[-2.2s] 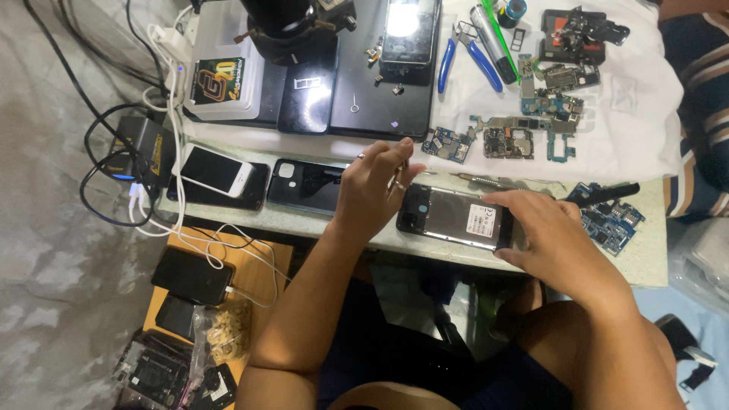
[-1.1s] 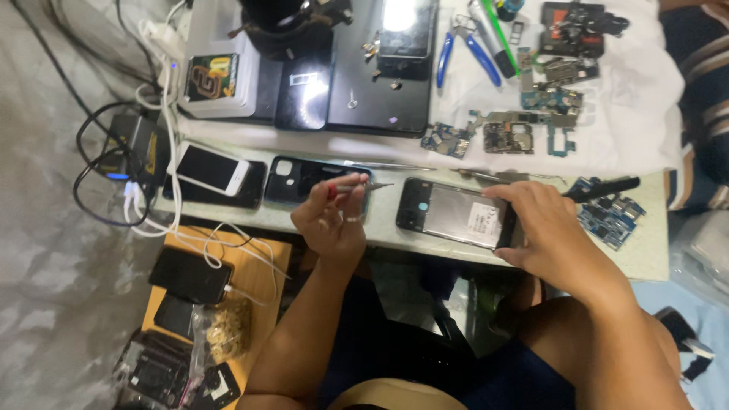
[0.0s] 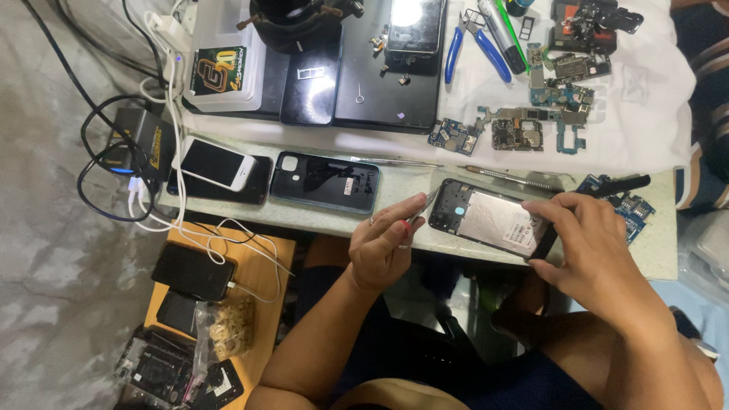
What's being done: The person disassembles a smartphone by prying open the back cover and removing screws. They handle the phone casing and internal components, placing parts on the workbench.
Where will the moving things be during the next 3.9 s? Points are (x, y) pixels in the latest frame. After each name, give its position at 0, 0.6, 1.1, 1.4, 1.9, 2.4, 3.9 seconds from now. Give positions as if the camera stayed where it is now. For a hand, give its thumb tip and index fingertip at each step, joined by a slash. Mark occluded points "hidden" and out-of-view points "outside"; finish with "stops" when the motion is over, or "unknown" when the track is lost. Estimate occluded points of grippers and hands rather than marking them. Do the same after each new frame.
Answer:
opened smartphone with exposed battery: (492, 219) (493, 219) (494, 218) (494, 219) (483, 222) (481, 223) (476, 221)
precision screwdriver with red cap: (420, 210) (422, 212) (423, 213) (432, 209) hidden hidden (437, 147)
left hand: (420, 221)/(408, 215) (424, 220)/(421, 212) (424, 221)/(422, 213) (435, 216)/(433, 207) (454, 162)/(459, 137) (455, 161)/(461, 147) (445, 146)/(439, 130)
right hand: (536, 266)/(531, 204) (535, 265)/(530, 204) (535, 265)/(528, 205) (534, 266)/(528, 204) (527, 266)/(519, 208) (521, 265)/(515, 207) (522, 261)/(517, 199)

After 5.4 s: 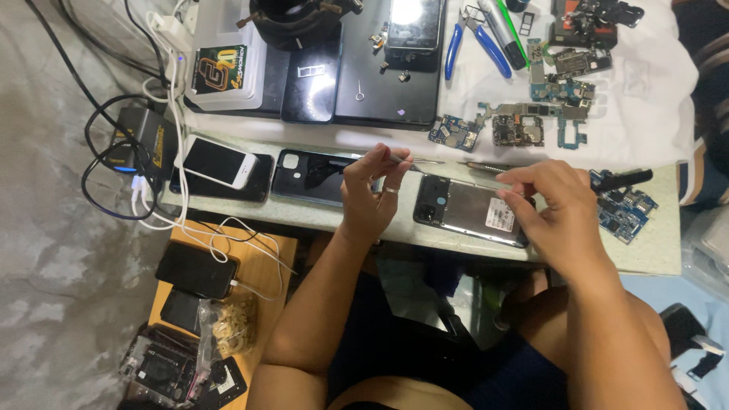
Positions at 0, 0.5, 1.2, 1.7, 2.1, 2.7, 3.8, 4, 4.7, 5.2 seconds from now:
precision screwdriver with red cap: (398, 161) (395, 165) (401, 167) (392, 172) (394, 177) (400, 178) (400, 185) (394, 183) (397, 180) (394, 175)
left hand: (403, 165)/(383, 146) (399, 168)/(374, 150) (406, 174)/(382, 160) (407, 176)/(389, 163) (403, 179)/(378, 169) (413, 182)/(398, 166) (411, 190)/(399, 170) (403, 188)/(387, 174) (399, 186)/(395, 175) (394, 181)/(372, 163)
right hand: (500, 194)/(502, 180) (447, 181)/(448, 173) (426, 175)/(430, 170) (494, 140)/(502, 145) (706, 137)/(700, 145) (622, 96)/(635, 101) (603, 292)/(593, 302) (583, 297)/(578, 306) (581, 242)/(592, 237) (636, 204)/(658, 177)

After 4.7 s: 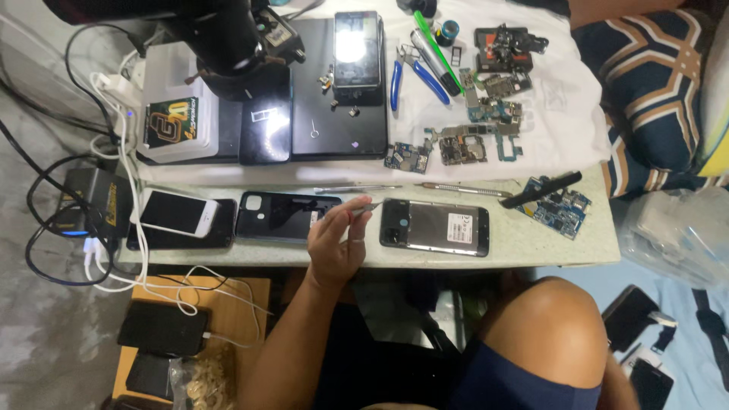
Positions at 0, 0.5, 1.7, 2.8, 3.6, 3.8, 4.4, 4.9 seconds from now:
precision screwdriver with red cap: (363, 210) (360, 205) (364, 210) (365, 212) (362, 208) (370, 204) (372, 215) (362, 243)
left hand: (366, 214)/(362, 205) (361, 210)/(338, 197) (364, 210)/(343, 197) (367, 212)/(349, 199) (363, 211)/(357, 197) (371, 211)/(356, 194) (373, 216)/(360, 198) (362, 250)/(360, 239)
right hand: (539, 244)/(547, 238) (574, 205)/(587, 180) (446, 254)/(434, 197) (449, 253)/(435, 195) stops

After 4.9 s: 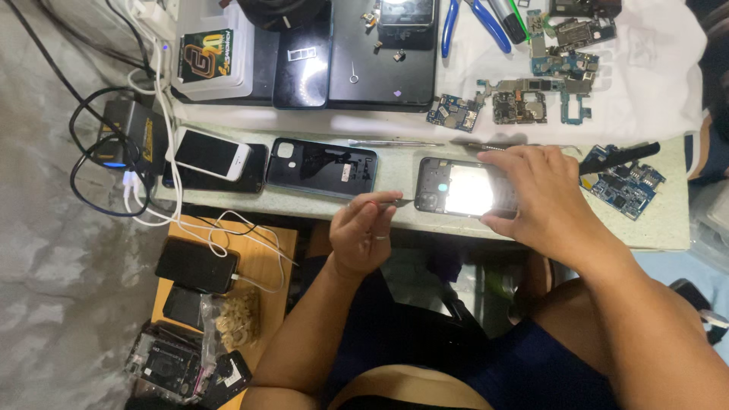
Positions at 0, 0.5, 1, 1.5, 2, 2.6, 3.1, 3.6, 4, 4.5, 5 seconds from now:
precision screwdriver with red cap: (394, 203) (396, 208) (402, 208) hidden hidden hidden (412, 187) (413, 189) hidden hidden hidden
left hand: (393, 210)/(392, 198) (399, 213)/(387, 199) (404, 210)/(400, 214) (426, 192)/(431, 174) (427, 184)/(419, 165) (433, 186)/(429, 159) (429, 186)/(419, 162) (426, 188)/(412, 170) (430, 199)/(428, 180) (432, 191)/(427, 162) (443, 187)/(437, 167)

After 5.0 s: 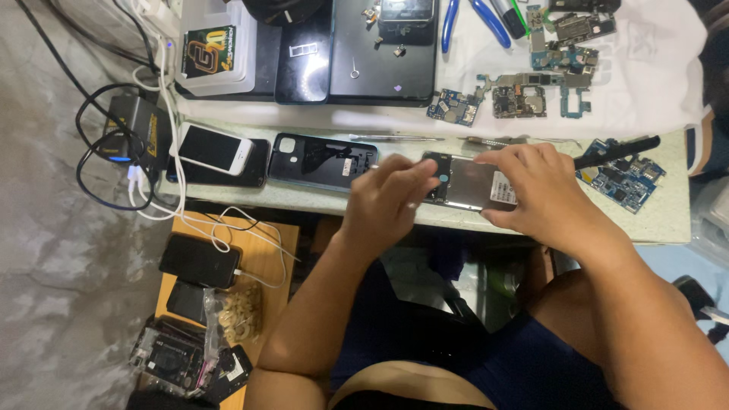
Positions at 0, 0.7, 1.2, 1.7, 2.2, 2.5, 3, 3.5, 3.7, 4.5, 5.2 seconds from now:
precision screwdriver with red cap: hidden hidden hidden (428, 183) hidden hidden hidden hidden hidden (389, 181) (371, 165)
left hand: (443, 181)/(437, 160) (430, 179)/(431, 158) (423, 185)/(432, 164) (416, 186)/(431, 165) (424, 181)/(427, 167) (432, 180)/(433, 166) (422, 184)/(423, 161) (424, 185)/(423, 160) (424, 187)/(420, 167) (390, 179)/(363, 159) (369, 169)/(346, 155)
right hand: (486, 217)/(480, 158) (486, 217)/(478, 159) (426, 205)/(425, 186) (422, 199)/(424, 182) (421, 199)/(420, 180) (420, 202)/(422, 183) (422, 202)/(425, 185) (423, 208)/(426, 192) (422, 207)/(422, 182) (419, 199)/(423, 191) outside

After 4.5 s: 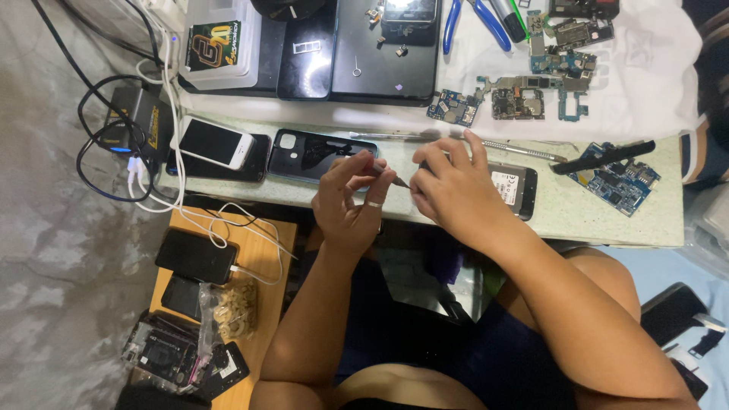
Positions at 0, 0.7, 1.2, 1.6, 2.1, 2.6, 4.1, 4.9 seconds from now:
opened smartphone with exposed battery: (478, 188) (472, 179) (472, 179) (472, 179) (464, 176) (465, 176) (478, 176) (476, 177)
precision screwdriver with red cap: (388, 175) (371, 161) (373, 156) (369, 158) (380, 162) (385, 165) (418, 157) (437, 151)
left hand: (389, 174)/(363, 153) (368, 164)/(346, 150) (370, 163)/(341, 150) (368, 165)/(335, 151) (374, 166)/(347, 148) (383, 169)/(363, 149) (437, 158)/(425, 139) (430, 156)/(436, 139)
right hand: (417, 196)/(421, 188) outside outside (601, 82)/(600, 77) (465, 206)/(448, 151) (466, 204)/(451, 150) (439, 197)/(433, 172) (444, 181)/(426, 174)

